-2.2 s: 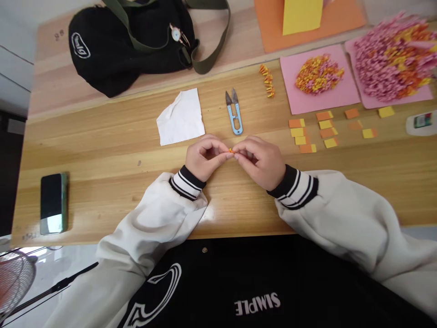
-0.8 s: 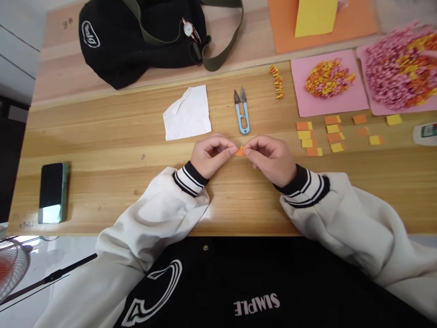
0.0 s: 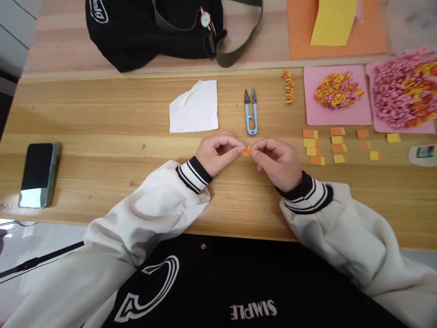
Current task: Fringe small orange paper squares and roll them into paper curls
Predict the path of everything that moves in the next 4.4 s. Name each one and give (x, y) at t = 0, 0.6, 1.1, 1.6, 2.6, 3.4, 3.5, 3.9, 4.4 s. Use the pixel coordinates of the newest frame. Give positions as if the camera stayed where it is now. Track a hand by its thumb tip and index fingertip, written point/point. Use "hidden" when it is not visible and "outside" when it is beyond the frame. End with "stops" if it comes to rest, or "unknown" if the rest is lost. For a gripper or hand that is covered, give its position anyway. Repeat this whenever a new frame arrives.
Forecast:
small orange paper piece: (247, 151) (248, 153) (247, 151) (247, 151) (249, 151) (247, 151) (248, 151) (249, 149) (251, 84)
left hand: (249, 149)/(244, 152) (248, 149)/(243, 153) (245, 149)/(242, 154) (245, 149)/(241, 154) (247, 151)/(243, 153) (248, 149)/(244, 154) (247, 150)/(244, 153) (247, 146)/(240, 150) (250, 84)/(244, 96)
right hand: (247, 150)/(253, 155) (250, 151)/(253, 155) (250, 151)/(251, 156) (249, 151)/(250, 155) (249, 151)/(250, 155) (248, 151)/(250, 156) (248, 152)/(250, 156) (252, 145)/(253, 149) (282, 70)/(271, 88)

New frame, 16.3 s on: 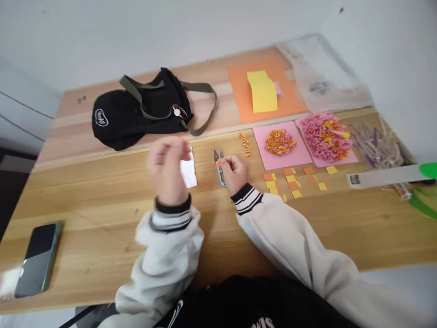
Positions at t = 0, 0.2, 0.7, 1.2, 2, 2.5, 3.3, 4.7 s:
left hand: (189, 143)/(190, 151) (212, 154)/(213, 159) (217, 162)/(219, 165) stops

